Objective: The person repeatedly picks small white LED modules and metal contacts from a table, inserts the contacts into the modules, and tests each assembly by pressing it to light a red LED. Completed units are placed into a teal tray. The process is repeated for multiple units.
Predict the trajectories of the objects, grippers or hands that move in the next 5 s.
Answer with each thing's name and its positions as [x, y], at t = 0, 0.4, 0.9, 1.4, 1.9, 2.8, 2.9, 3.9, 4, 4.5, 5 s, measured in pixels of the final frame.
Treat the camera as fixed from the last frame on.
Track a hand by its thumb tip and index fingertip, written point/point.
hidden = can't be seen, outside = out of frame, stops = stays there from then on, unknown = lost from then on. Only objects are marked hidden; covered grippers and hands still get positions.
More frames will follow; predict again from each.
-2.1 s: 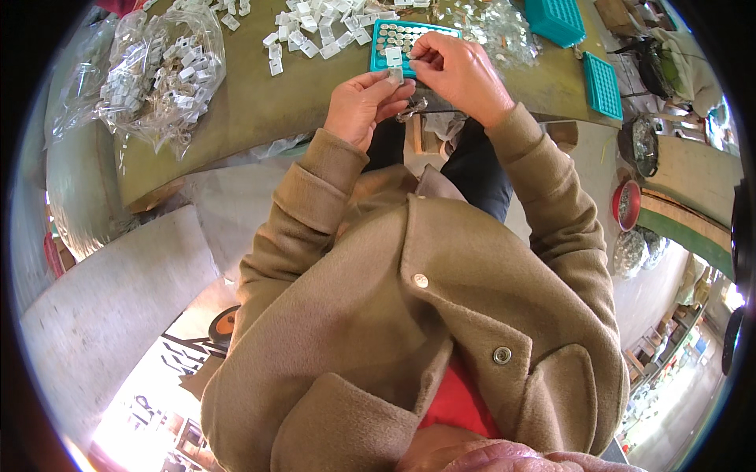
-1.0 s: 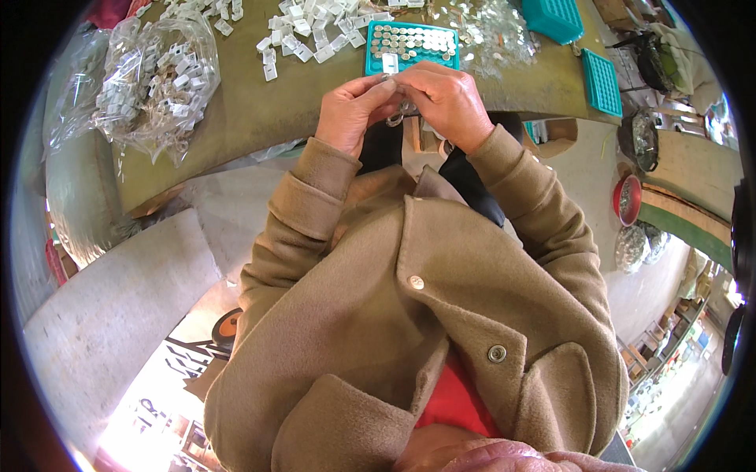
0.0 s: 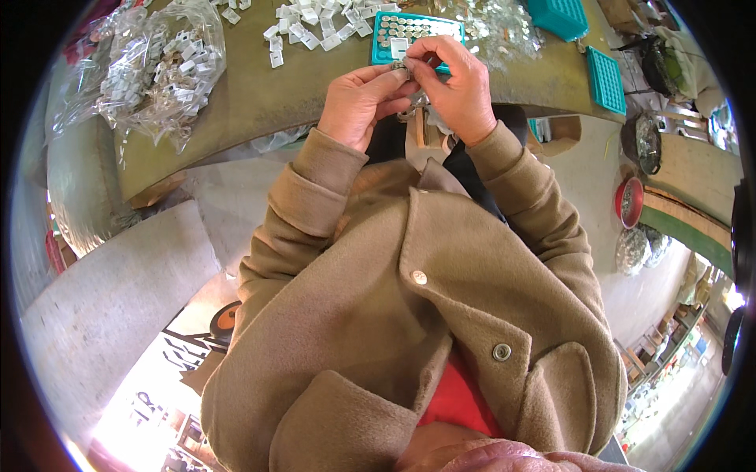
white LED module with metal key clasp: [399, 59] [399, 64] [414, 72] [434, 100] [431, 113] [370, 126] [367, 122] [410, 94] [409, 92] [417, 84] [399, 40]
left hand: [396, 72]/[406, 68] [401, 79]/[407, 69] [411, 89]/[424, 85] [415, 99]/[429, 100] [418, 103]/[431, 116] [357, 123]/[381, 126] [354, 118]/[379, 122] [404, 92]/[412, 98] [403, 92]/[409, 97] [404, 75]/[410, 86] [405, 48]/[403, 43]
right hand: [414, 64]/[414, 53] [415, 73]/[412, 69] [420, 79]/[415, 73] [439, 85]/[419, 84] [434, 129]/[429, 98] [408, 107]/[402, 103] [410, 103]/[405, 100] [426, 96]/[425, 92] [426, 94]/[426, 89] [433, 82]/[433, 78] [441, 3]/[449, 4]

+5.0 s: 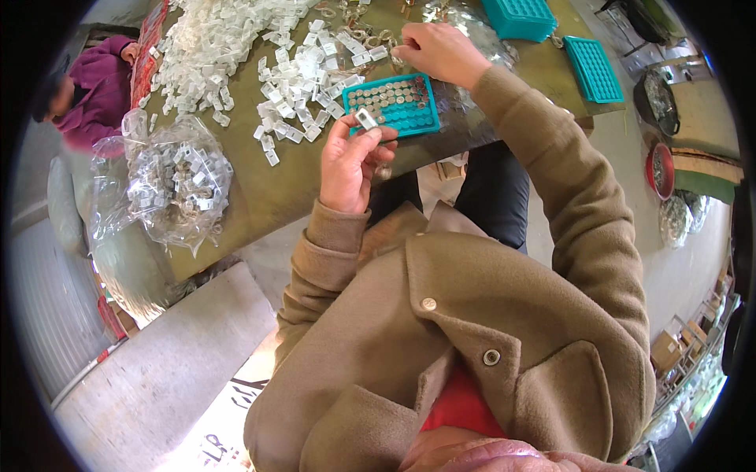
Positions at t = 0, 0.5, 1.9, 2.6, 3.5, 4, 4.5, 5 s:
white LED module with metal key clasp: [366, 120] [358, 119] [372, 160] hidden [357, 183] hidden hidden hidden
white hinged plastic module case: hidden hidden [312, 137] [315, 128] [376, 172] [378, 161] [375, 168] [382, 151]
LED insert with metal key clasp: hidden [396, 42] [397, 130] [399, 164] [421, 185] [413, 188] [419, 190] [407, 189]
left hand: [373, 127]/[372, 120] [362, 113]/[365, 110] [396, 143]/[392, 137] [319, 125]/[307, 116] [360, 153]/[369, 144] [373, 158]/[373, 138] [371, 159]/[368, 138] [383, 154]/[376, 132]
right hand: [400, 54]/[410, 51] [408, 49]/[417, 51] [404, 135]/[404, 131] [398, 143]/[404, 143] [396, 161]/[397, 158] [400, 151]/[397, 156] [399, 154]/[396, 160] [393, 156]/[393, 156]

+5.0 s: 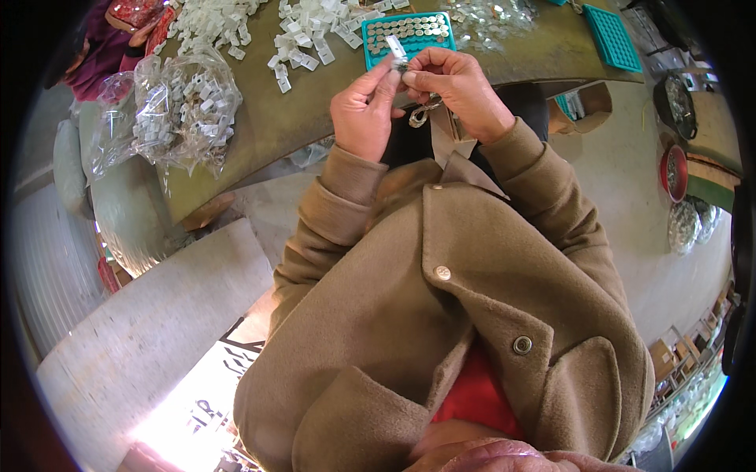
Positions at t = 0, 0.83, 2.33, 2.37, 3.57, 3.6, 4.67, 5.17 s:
white hinged plastic module case: [398, 57] [399, 56] [403, 58] [404, 59] [410, 53] [409, 54] [378, 58] [403, 73]
LED insert with metal key clasp: [421, 113] [427, 109] [439, 88] [438, 88] hidden hidden [409, 85] [434, 116]
left hand: [398, 75]/[393, 57] [395, 73]/[396, 57] [404, 75]/[407, 70] [405, 76]/[408, 71] [413, 73]/[416, 62] [412, 74]/[415, 63] [384, 69]/[391, 65] [416, 88]/[417, 75]
right hand: [408, 76]/[408, 78] [406, 73]/[409, 74] [454, 32]/[453, 28] [452, 32]/[451, 28] [422, 64]/[425, 55] [422, 67]/[424, 58] [402, 56]/[401, 46] [424, 80]/[422, 75]

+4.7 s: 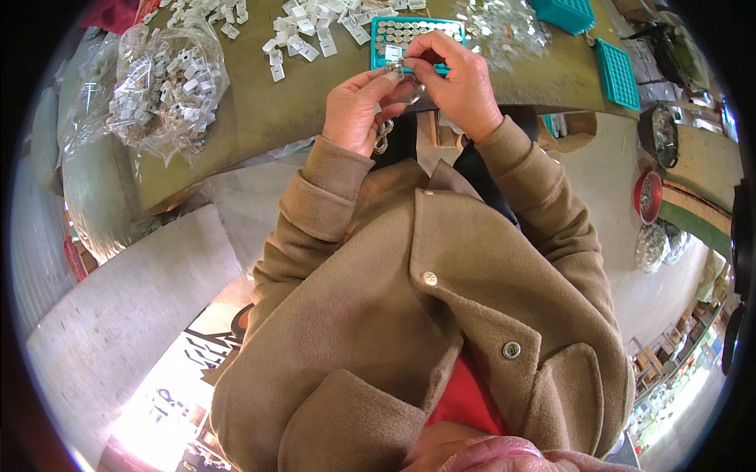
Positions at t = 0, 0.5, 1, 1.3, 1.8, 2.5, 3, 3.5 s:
white LED module with metal key clasp: hidden hidden hidden [409, 134] [406, 137] [409, 137] [423, 153] hidden
white hinged plastic module case: [395, 63] [419, 80] [439, 87] [442, 94] [429, 98] [431, 92] [448, 126] [455, 119]
LED insert with metal key clasp: [415, 93] [436, 129] [441, 142] [442, 147] [443, 152] [450, 155] [445, 172] [467, 139]
left hand: [392, 73]/[398, 69] [422, 97]/[424, 83] [431, 102]/[437, 90] [422, 98]/[432, 95] [407, 89]/[425, 93] [409, 80]/[432, 92] [433, 103]/[449, 127] [455, 122]/[463, 119]
right hand: [413, 62]/[415, 52] [433, 91]/[433, 86] [447, 90]/[440, 87] [443, 87]/[431, 92] [437, 105]/[420, 85] [432, 106]/[425, 79] [450, 134]/[446, 115] [488, 98]/[490, 79]

